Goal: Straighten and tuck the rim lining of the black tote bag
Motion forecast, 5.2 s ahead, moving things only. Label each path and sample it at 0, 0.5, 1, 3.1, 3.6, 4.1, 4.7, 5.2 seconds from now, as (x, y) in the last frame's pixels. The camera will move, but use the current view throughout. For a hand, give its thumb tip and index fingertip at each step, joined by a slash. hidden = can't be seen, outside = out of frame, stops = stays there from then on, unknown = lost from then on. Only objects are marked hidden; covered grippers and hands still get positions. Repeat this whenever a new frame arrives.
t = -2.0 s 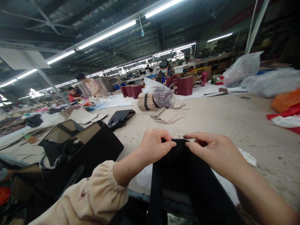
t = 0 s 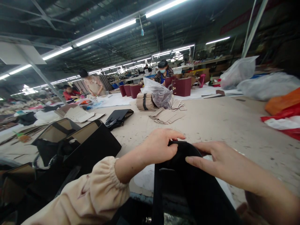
black tote bag: (187, 186) (187, 188) (192, 190) (190, 186) (185, 185) (181, 183) (180, 183) (175, 184)
left hand: (176, 146)/(185, 140) (186, 147)/(192, 151) (186, 147)/(188, 151) (174, 146)/(166, 153) (171, 156)/(168, 141) (165, 146)/(163, 149) (165, 144)/(152, 150) (161, 143)/(154, 147)

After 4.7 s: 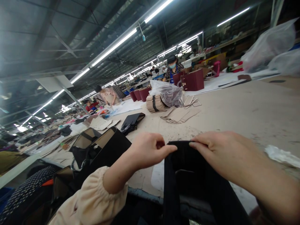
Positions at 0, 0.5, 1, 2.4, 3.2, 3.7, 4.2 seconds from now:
black tote bag: (197, 186) (191, 187) (193, 187) (198, 190) (187, 190) (191, 206) (188, 221)
left hand: (175, 145)/(163, 152) (171, 143)/(165, 149) (170, 142)/(172, 145) (180, 141)/(172, 148) (174, 144)/(167, 151) (171, 146)/(160, 155) (164, 135)/(165, 157)
right hand: (195, 142)/(195, 150) (194, 143)/(194, 150) (197, 143)/(193, 148) (194, 144)/(189, 138) (193, 141)/(195, 148) (200, 141)/(197, 133) (237, 224)/(221, 187)

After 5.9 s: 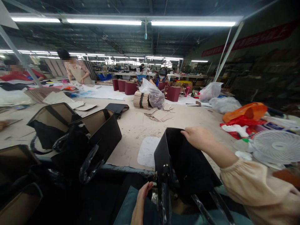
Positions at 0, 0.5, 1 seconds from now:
right hand: (182, 131)/(187, 135) (175, 129)/(177, 130) (197, 134)/(191, 130)

